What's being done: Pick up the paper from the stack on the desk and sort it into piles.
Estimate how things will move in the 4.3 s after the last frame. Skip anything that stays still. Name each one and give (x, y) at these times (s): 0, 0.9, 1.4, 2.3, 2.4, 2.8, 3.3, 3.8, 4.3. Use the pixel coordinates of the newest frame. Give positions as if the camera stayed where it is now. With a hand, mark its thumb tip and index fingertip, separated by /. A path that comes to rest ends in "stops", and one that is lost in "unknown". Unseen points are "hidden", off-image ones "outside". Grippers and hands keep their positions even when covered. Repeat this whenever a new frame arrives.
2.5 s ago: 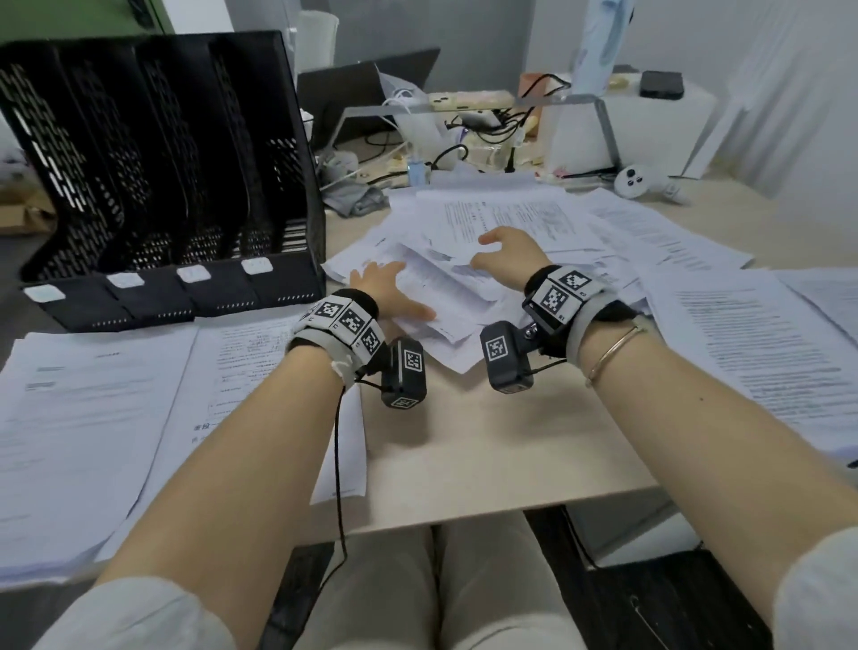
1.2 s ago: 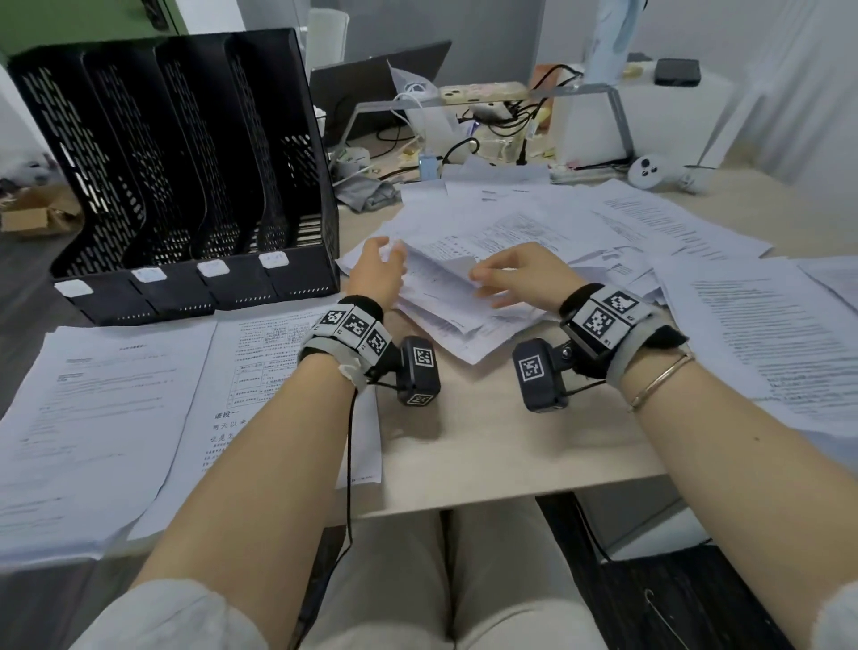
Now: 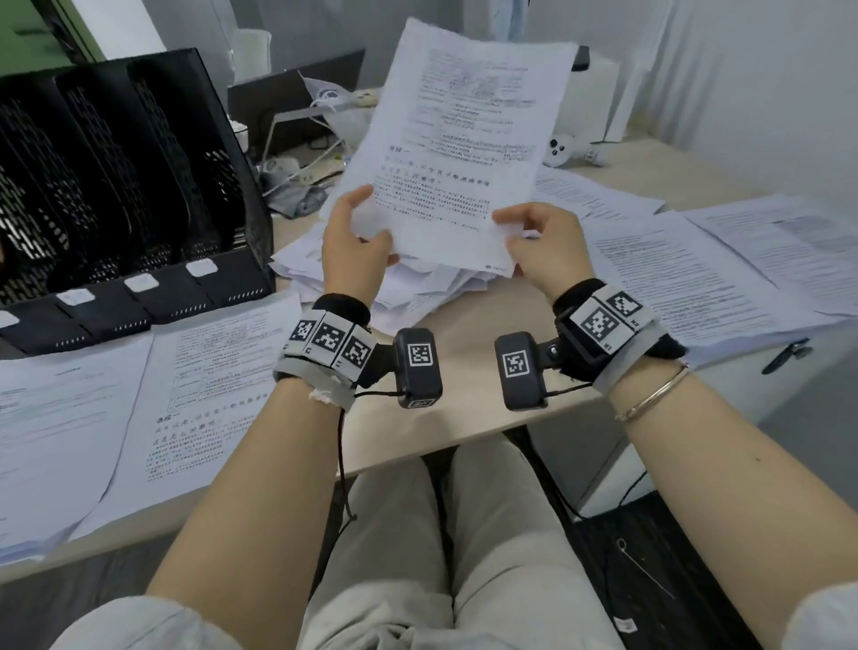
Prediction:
printed sheet with large bold headings: (459, 150) (529, 152) (442, 149) (447, 221) (422, 223) (307, 211) (114, 252) (192, 352) (222, 386)
left hand: (381, 238)/(374, 191) (471, 266)/(488, 221) (429, 255)/(428, 214) (379, 312)/(397, 262) (365, 321)/(390, 282) (245, 335)/(265, 281) (22, 380)/(31, 325) (73, 426)/(90, 389) (183, 331)/(179, 319)
right hand: (517, 245)/(490, 220) (640, 316)/(632, 296) (612, 345)/(623, 321) (544, 271)/(564, 217) (530, 265)/(542, 213) (424, 245)/(427, 206) (254, 310)/(250, 240) (282, 360)/(287, 328) (315, 322)/(323, 308)

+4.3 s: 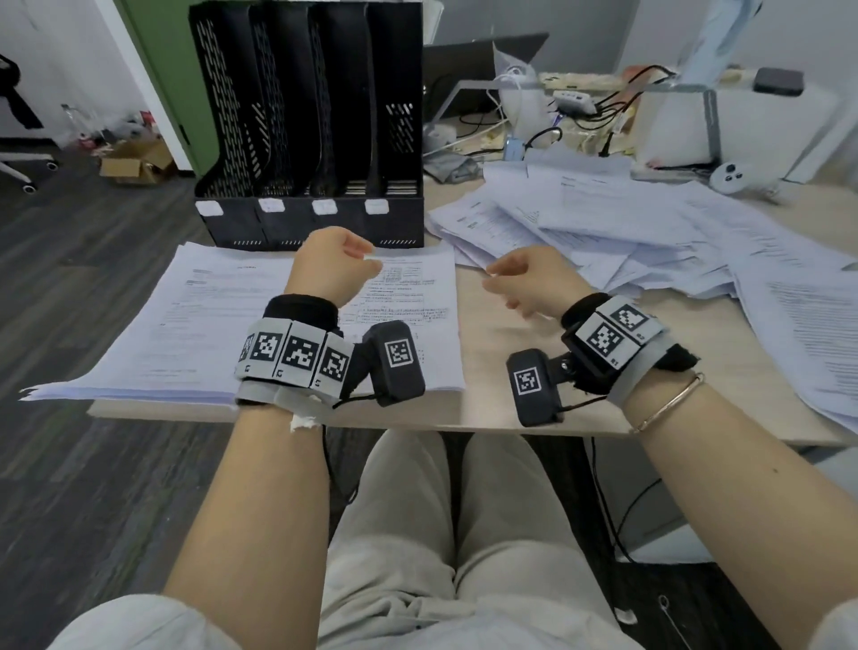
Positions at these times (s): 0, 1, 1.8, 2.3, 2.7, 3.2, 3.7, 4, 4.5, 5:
printed sheet with gray labels: (603, 210) (580, 224) (588, 234) (680, 150) (695, 148) (649, 123) (735, 183) (670, 176) (525, 170) (383, 164)
left hand: (377, 255)/(372, 245) (555, 232)/(539, 209) (527, 273)/(544, 251) (594, 250)/(620, 202) (630, 251)/(650, 209) (612, 240)/(623, 190) (626, 261)/(659, 229) (578, 278)/(599, 254) (469, 280)/(482, 251) (305, 270)/(327, 242)
right hand: (485, 281)/(489, 270) (596, 254)/(619, 245) (626, 292)/(620, 291) (763, 313)/(782, 281) (765, 390)/(796, 359) (766, 392)/(790, 359) (824, 302)/(790, 323) (732, 317)/(747, 282) (630, 279)/(609, 260) (475, 262)/(456, 247)

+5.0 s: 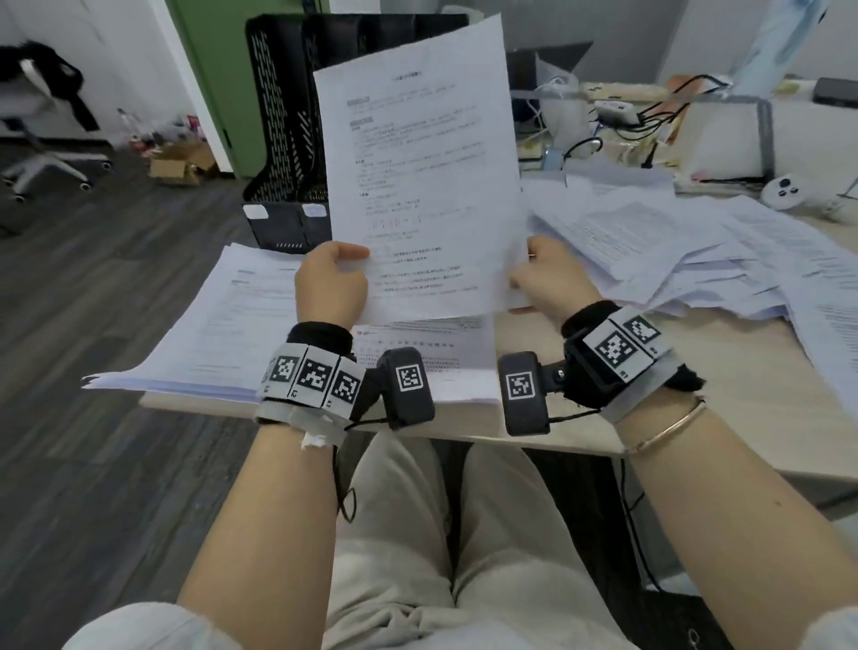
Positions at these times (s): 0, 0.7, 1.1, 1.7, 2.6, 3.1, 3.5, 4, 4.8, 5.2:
printed sheet with gray labels: (422, 174) (229, 198) (217, 254) (237, 321) stops
printed sheet with dense paragraphs: (630, 235) (630, 235) (630, 235) (630, 235) (630, 235) (611, 222) (597, 223) (605, 232) (469, 140) (309, 142)
left hand: (343, 276)/(365, 250) (122, 266)/(123, 255) (106, 286)/(114, 276) (153, 318)/(142, 310) (475, 229)/(474, 230) (531, 234)/(529, 237) (528, 201)/(515, 219) (524, 267)/(554, 238) (398, 265)/(423, 215) (277, 263)/(278, 208)
right hand: (511, 274)/(493, 258) (320, 277)/(318, 253) (281, 276)/(294, 240) (288, 355)/(305, 321) (558, 271)/(557, 265) (601, 260)/(606, 250) (697, 234)/(689, 258) (689, 296)/(682, 270) (583, 241)/(558, 213) (492, 245)/(477, 228)

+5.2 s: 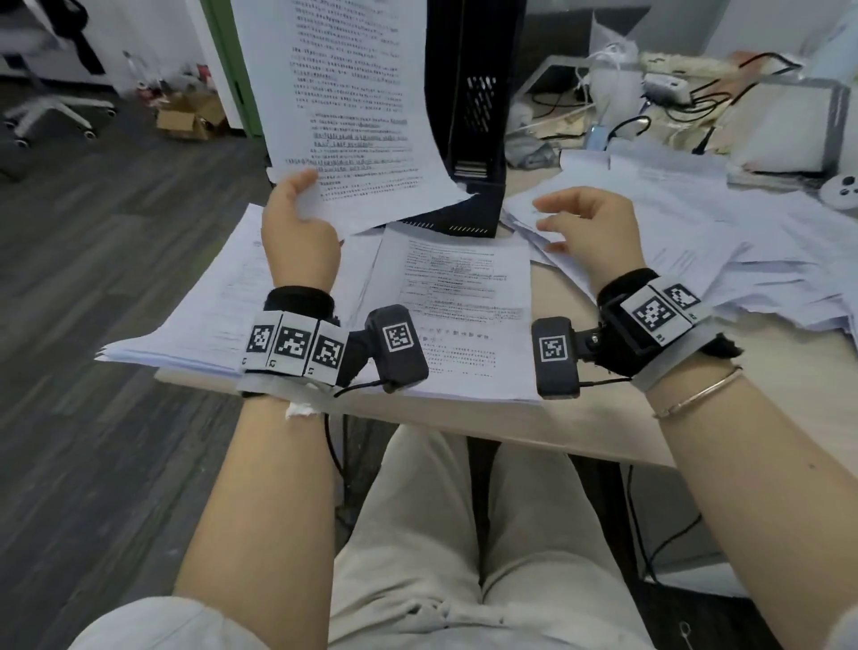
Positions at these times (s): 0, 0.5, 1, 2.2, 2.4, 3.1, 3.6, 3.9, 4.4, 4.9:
printed sheet with dense paragraphs: (351, 100) (335, 88) (509, 104) outside outside outside outside stops
left hand: (308, 236)/(312, 174) (318, 231)/(309, 164) (456, 232)/(469, 166) outside outside outside outside outside (746, 270)/(735, 259) (655, 258)/(643, 240)
right hand: (545, 231)/(531, 211) (535, 227)/(518, 205) (604, 210)/(616, 169) outside outside outside outside outside (828, 306)/(822, 282) (705, 284)/(699, 293)

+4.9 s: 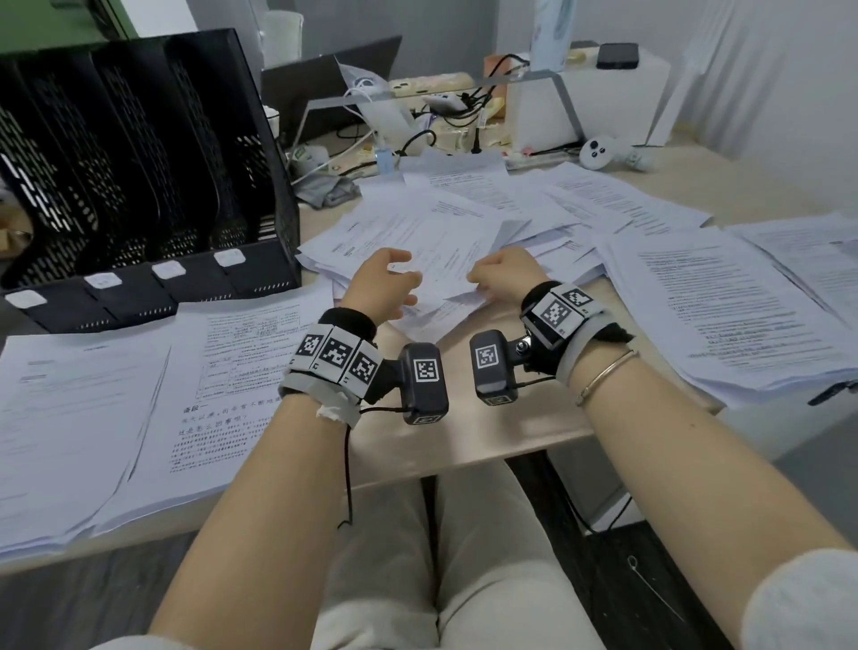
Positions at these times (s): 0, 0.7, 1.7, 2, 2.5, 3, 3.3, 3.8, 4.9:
printed sheet with gray labels: (416, 248) (501, 212) (508, 153) (538, 157) (504, 163) (363, 197) (261, 210) (88, 268) (88, 415)
left hand: (419, 270)/(411, 254) (498, 274)/(508, 235) (506, 246)/(507, 198) (489, 259)/(509, 210) (420, 284)/(450, 239) (295, 314)/(309, 260) (166, 339)/(173, 277) outside outside
right hand: (474, 278)/(480, 284) (593, 272)/(580, 255) (653, 352)/(676, 326) (670, 278)/(712, 255) (579, 263)/(615, 222) (477, 244)/(483, 201) (360, 247)/(353, 201) (168, 291)/(150, 240) (97, 428)/(123, 397)

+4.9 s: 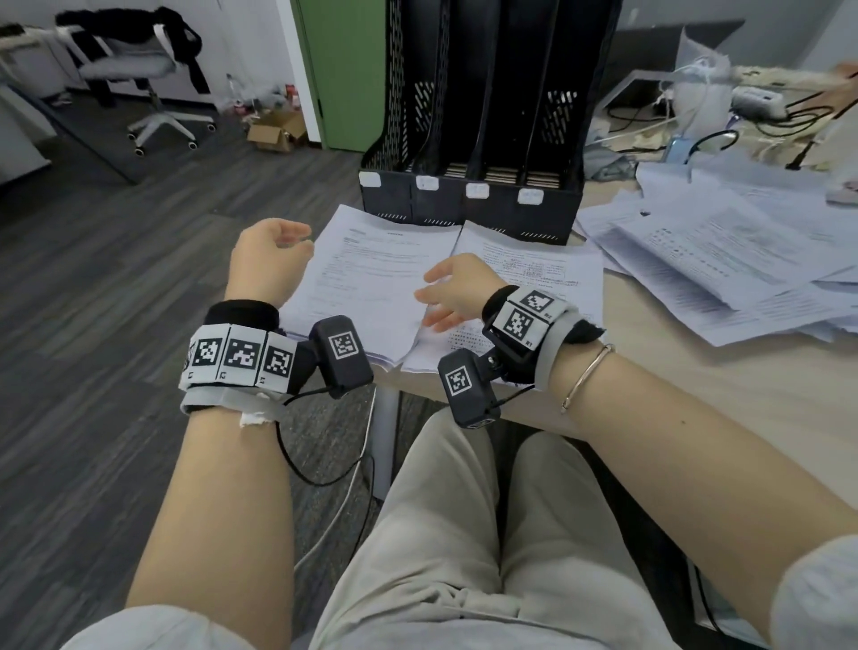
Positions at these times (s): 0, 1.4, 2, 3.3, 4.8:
printed sheet with large bold headings: (735, 245) (816, 240) outside (760, 154) outside
two-column printed sheet with black logo: (697, 302) (697, 302) (697, 302) (824, 247) outside
left hand: (306, 244)/(313, 229) (678, 200)/(654, 220) (703, 266)/(738, 248) (620, 230)/(642, 202) outside
right hand: (418, 295)/(429, 280) (851, 276)/(826, 295) outside outside outside

